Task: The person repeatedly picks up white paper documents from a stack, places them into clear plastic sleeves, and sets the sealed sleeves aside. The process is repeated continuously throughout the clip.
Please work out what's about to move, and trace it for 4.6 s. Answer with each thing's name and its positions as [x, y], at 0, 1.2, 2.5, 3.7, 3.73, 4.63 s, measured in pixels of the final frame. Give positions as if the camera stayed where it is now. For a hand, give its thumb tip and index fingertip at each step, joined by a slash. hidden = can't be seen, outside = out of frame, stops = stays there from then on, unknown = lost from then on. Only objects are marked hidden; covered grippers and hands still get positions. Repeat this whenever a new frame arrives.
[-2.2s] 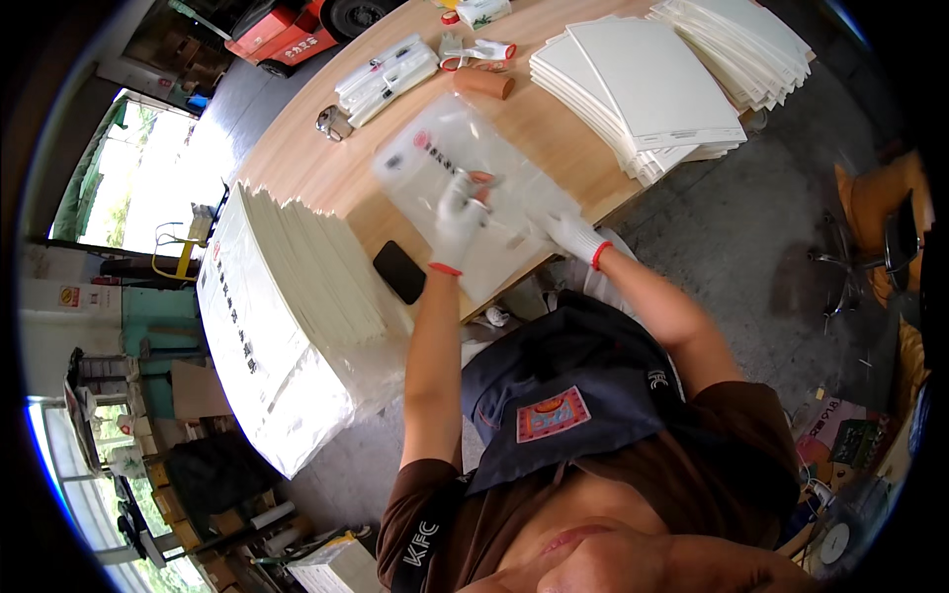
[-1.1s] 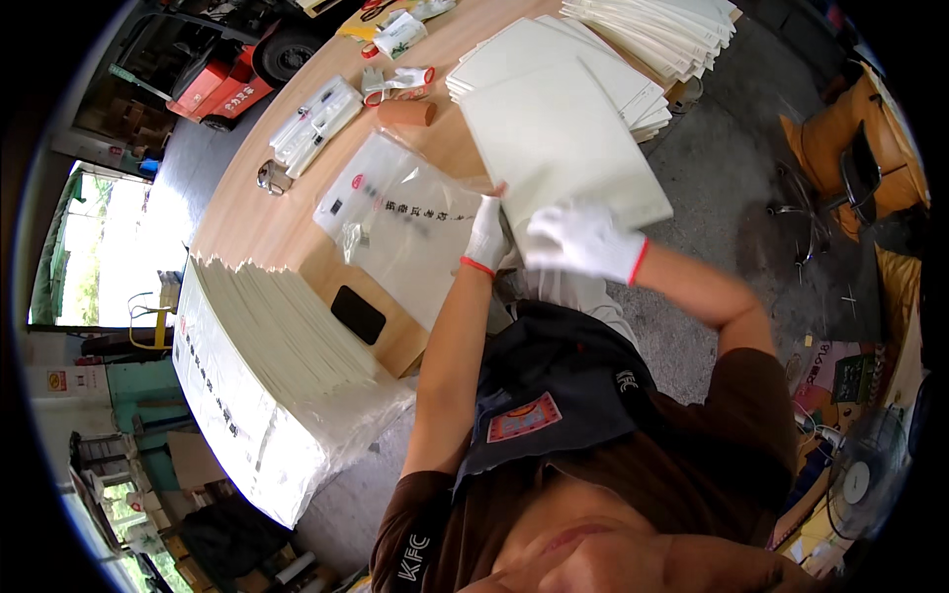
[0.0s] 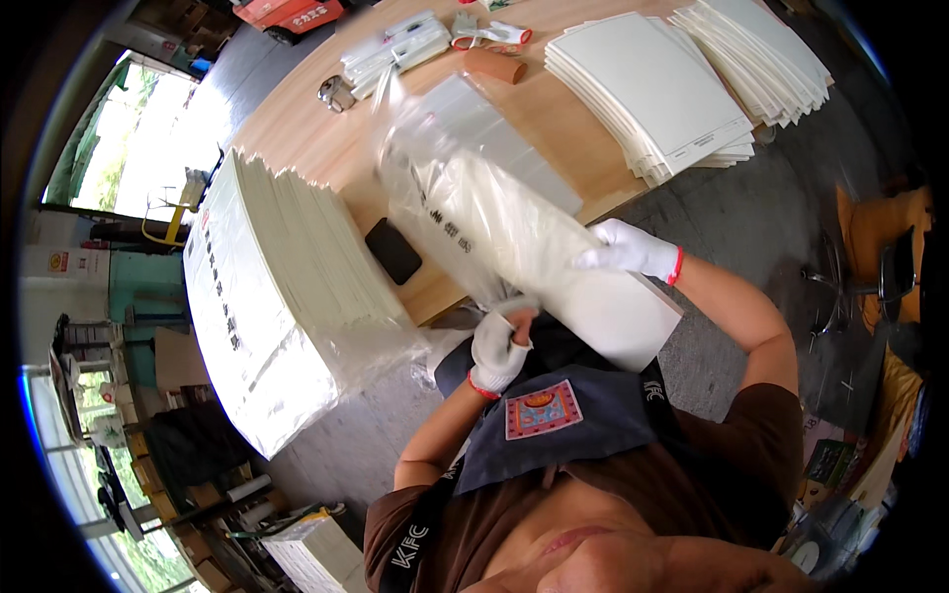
clear printed plastic sleeve: [452, 215] [509, 277] [227, 311] stops
white paper document: [549, 255] [506, 277] [216, 288] [226, 293] stops
clear printed plastic sleeve: [486, 160] [486, 160] [486, 160] [474, 172] [475, 170] [503, 185]
left hand: [534, 317]/[533, 297] [499, 401]/[487, 408] [211, 425]/[210, 413] [510, 221]/[508, 222] [507, 219]/[507, 221] [635, 271]/[648, 250]
right hand: [576, 260]/[569, 257] [623, 368]/[634, 362] [266, 292]/[306, 275] [539, 263]/[540, 272] [537, 258]/[538, 266] [564, 227]/[556, 203]

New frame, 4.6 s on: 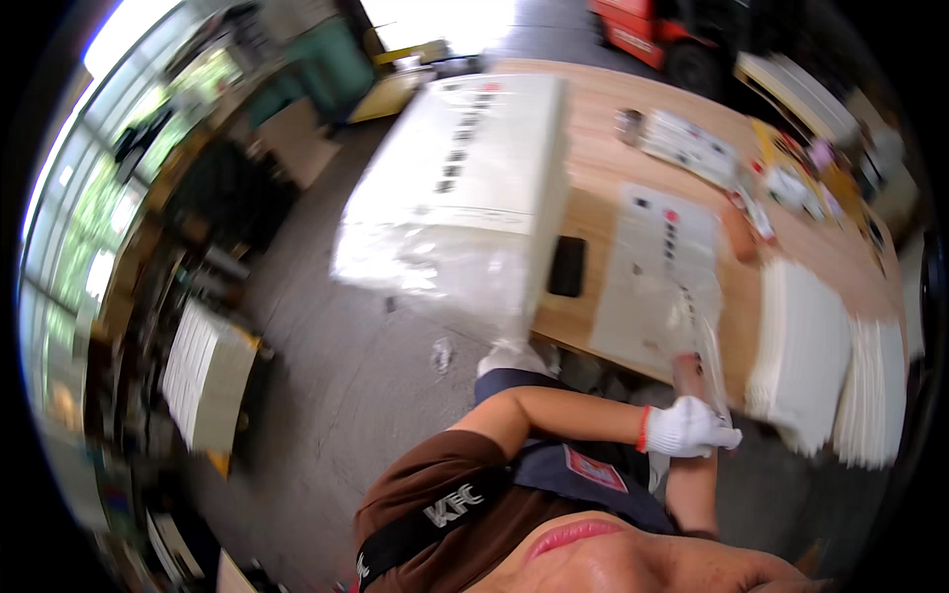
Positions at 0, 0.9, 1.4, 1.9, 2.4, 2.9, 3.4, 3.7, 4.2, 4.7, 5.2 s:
clear printed plastic sleeve: [685, 314] [709, 294] [703, 335] [690, 306] [689, 303] [646, 328] [631, 368] [644, 329] [624, 287] [473, 167] [478, 164]
white paper document: [808, 348] [807, 357] [751, 384] [693, 366] [677, 336] [638, 337] [630, 366] [648, 322] [627, 260] [480, 143] [478, 149]
left hand: [704, 445]/[725, 440] [731, 371]/[736, 370] [701, 417]/[721, 375] [699, 293]/[718, 279] [665, 403]/[691, 404] [620, 417]/[621, 412] [529, 428]/[529, 425] [526, 405]/[525, 403] [586, 350]/[583, 344] [328, 203]/[333, 202] [625, 356]/[626, 347]
right hand: [682, 377]/[692, 357] [750, 412]/[760, 406] [725, 413]/[733, 400] [699, 437]/[710, 434] [677, 365]/[676, 355] [669, 414]/[686, 398] [626, 474]/[633, 479] [634, 471]/[639, 481] [617, 368]/[602, 358] [514, 213]/[540, 239] [588, 412]/[588, 417]

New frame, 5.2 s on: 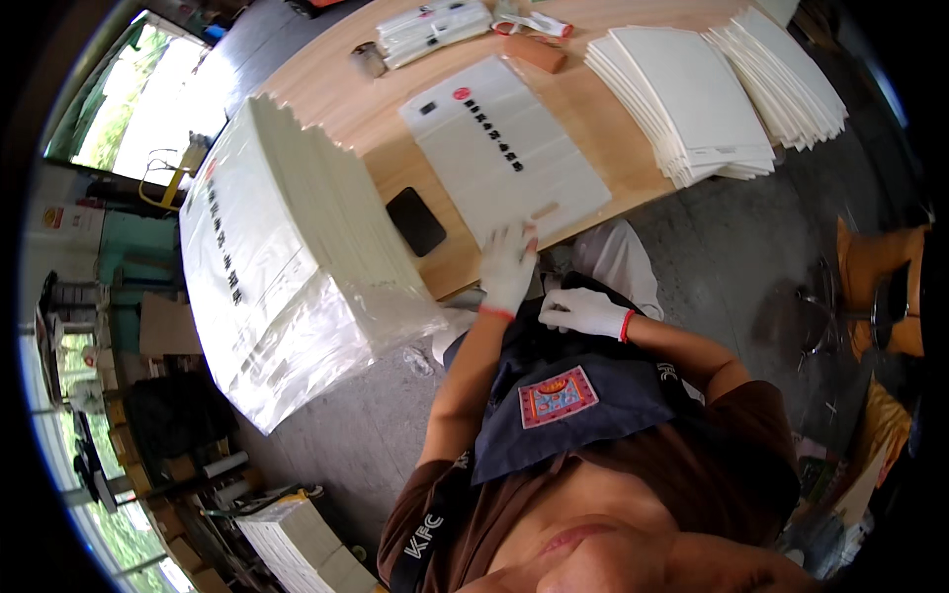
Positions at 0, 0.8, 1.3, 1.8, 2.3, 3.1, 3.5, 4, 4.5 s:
clear printed plastic sleeve: [504, 156] [529, 151] [547, 183] [528, 156] [520, 171] [551, 163] [524, 182] [511, 184] [529, 246]
white paper document: [694, 93] [694, 93] [694, 93] [696, 97] [654, 174] [586, 199] [552, 216] [518, 189] [530, 254]
left hand: [532, 243]/[525, 235] [485, 128]/[482, 116] [633, 266]/[654, 246] [578, 171]/[586, 160] [593, 183]/[598, 185] [485, 140]/[506, 113] [600, 300]/[614, 289] [563, 246]/[567, 235] [498, 359]/[490, 366]
right hand: [545, 318]/[550, 318] [571, 207]/[576, 207] [558, 235]/[559, 227] [687, 165]/[700, 153] [674, 217]/[680, 196] [654, 248]/[659, 233] [591, 224]/[584, 221] [569, 264]/[560, 237] [629, 320]/[639, 317]

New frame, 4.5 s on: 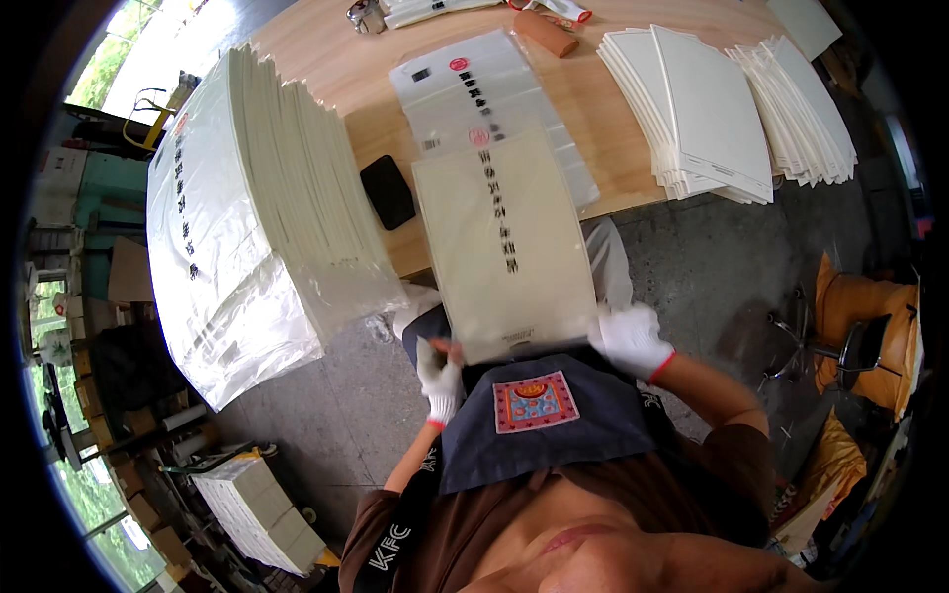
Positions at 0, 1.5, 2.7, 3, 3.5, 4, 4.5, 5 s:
clear printed plastic sleeve: [504, 237] [172, 274] [194, 229] stops
white paper document: [504, 245] [169, 233] [195, 201] stops
clear printed plastic sleeve: [486, 116] [486, 116] [492, 134] [510, 133] [502, 143] [515, 149] [493, 158] [517, 187]
white paper document: [712, 111] [712, 111] [712, 111] [712, 111] [712, 111] [716, 120] [616, 196] [581, 172]
left hand: [458, 345]/[449, 351] [163, 360]/[162, 349] [477, 130]/[479, 125] [536, 141]/[545, 122] [562, 205]/[571, 190] [609, 190]/[611, 181] [587, 211]/[584, 198] [495, 127]/[513, 109]
right hand: [596, 325]/[608, 323] [245, 216]/[298, 213] [516, 166]/[513, 172] [559, 175]/[552, 175] [557, 209]/[551, 197] [687, 160]/[696, 162] [671, 219]/[656, 205] [633, 254]/[641, 236]

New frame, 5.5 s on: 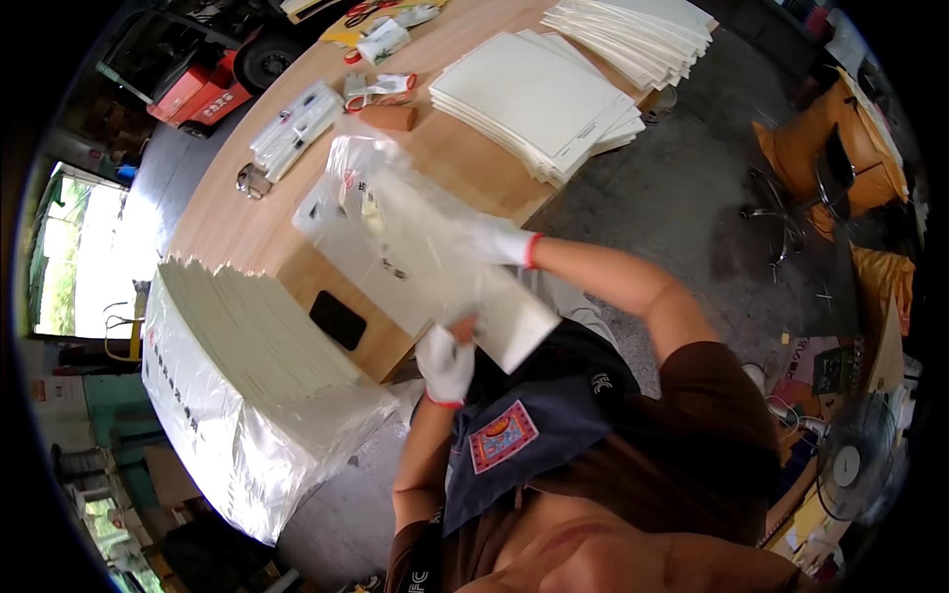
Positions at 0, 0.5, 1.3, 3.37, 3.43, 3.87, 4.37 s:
clear printed plastic sleeve: [408, 230] [409, 258] [430, 302] [188, 419] stops
white paper document: [452, 267] [425, 263] [439, 297] [182, 401] stops
clear printed plastic sleeve: [348, 245] [348, 245] [348, 245] [383, 233] [385, 233] [387, 233] [398, 237]
left hand: [465, 327]/[471, 318] [459, 301]/[459, 296] [456, 402]/[451, 407] [421, 253]/[420, 253] [418, 252]/[415, 252] [424, 247]/[420, 240] [376, 239]/[376, 224]
right hand: [451, 260]/[456, 247] [480, 318]/[464, 304] [557, 328]/[566, 327] [453, 291]/[460, 299] [436, 272]/[441, 276] [430, 237]/[433, 249] [469, 248]/[474, 244]

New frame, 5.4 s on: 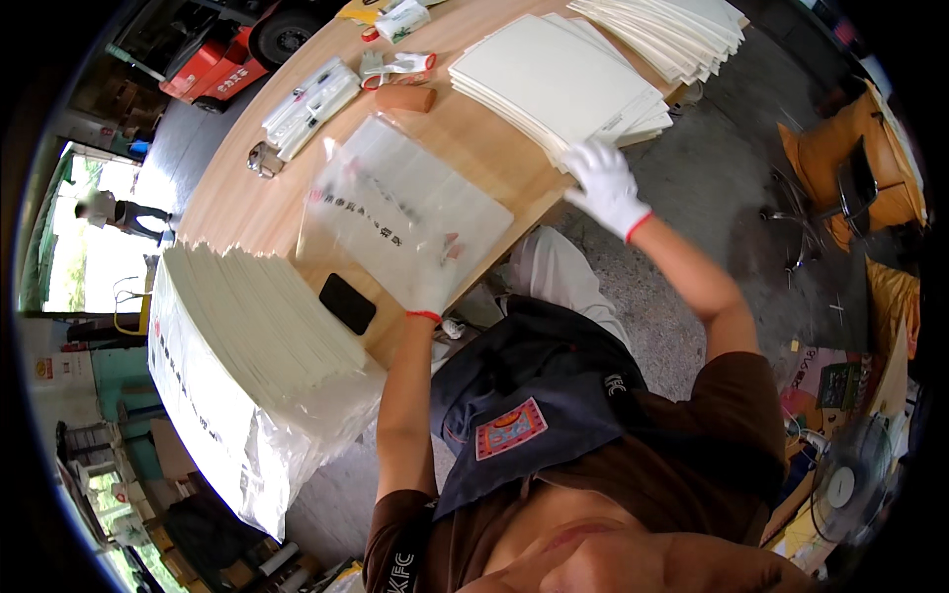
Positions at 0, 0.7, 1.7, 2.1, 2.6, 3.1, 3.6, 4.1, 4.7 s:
clear printed plastic sleeve: [378, 225] [401, 218] [385, 257] [354, 258] [392, 216] [435, 285] [461, 302] [433, 267] [214, 385]
white paper document: [564, 82] [543, 189] [496, 258] [442, 258] [451, 244] [430, 287] [450, 301] [419, 258] [185, 387]
left hand: [460, 245]/[457, 235] [484, 228]/[490, 223] [345, 264]/[344, 240] [387, 290]/[379, 239] [492, 270]/[502, 256] [511, 341]/[509, 333] [477, 410]/[476, 412] [444, 380]/[435, 378] [236, 525]/[234, 510]
right hand: [571, 193]/[564, 167] [591, 196]/[593, 180] [552, 278]/[559, 266] [502, 276]/[503, 261] [465, 255]/[460, 238] [531, 291]/[520, 258] [582, 341]/[593, 340] [548, 271]/[551, 273] [318, 316]/[315, 319]

